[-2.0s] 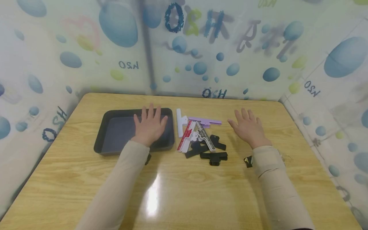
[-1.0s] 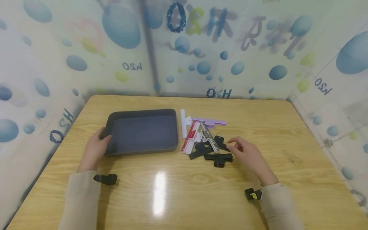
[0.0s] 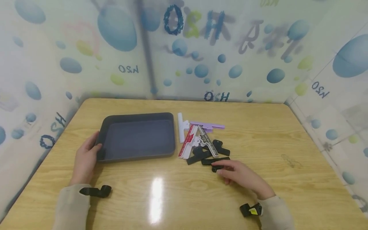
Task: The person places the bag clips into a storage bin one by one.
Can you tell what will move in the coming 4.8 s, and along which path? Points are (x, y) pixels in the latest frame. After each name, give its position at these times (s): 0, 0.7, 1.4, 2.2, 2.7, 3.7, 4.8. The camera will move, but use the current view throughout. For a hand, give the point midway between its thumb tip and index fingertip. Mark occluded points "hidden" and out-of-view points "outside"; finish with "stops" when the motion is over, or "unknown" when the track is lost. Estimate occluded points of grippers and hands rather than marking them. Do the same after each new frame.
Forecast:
black bag clip: (215, 163) (213, 166) (214, 163) (217, 154) (213, 152) (181, 152) (166, 144)
right hand: (211, 169) (214, 162) (217, 164) (222, 157) (216, 154) (184, 158) (169, 151)

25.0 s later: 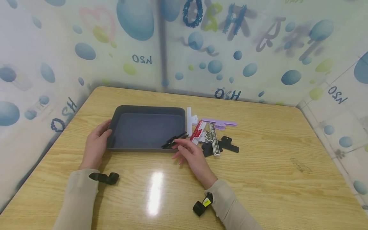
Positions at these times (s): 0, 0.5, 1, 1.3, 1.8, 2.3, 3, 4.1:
right hand: (173, 144) (174, 144) (173, 144) (173, 144) (173, 144) (174, 143) (171, 147) (211, 132)

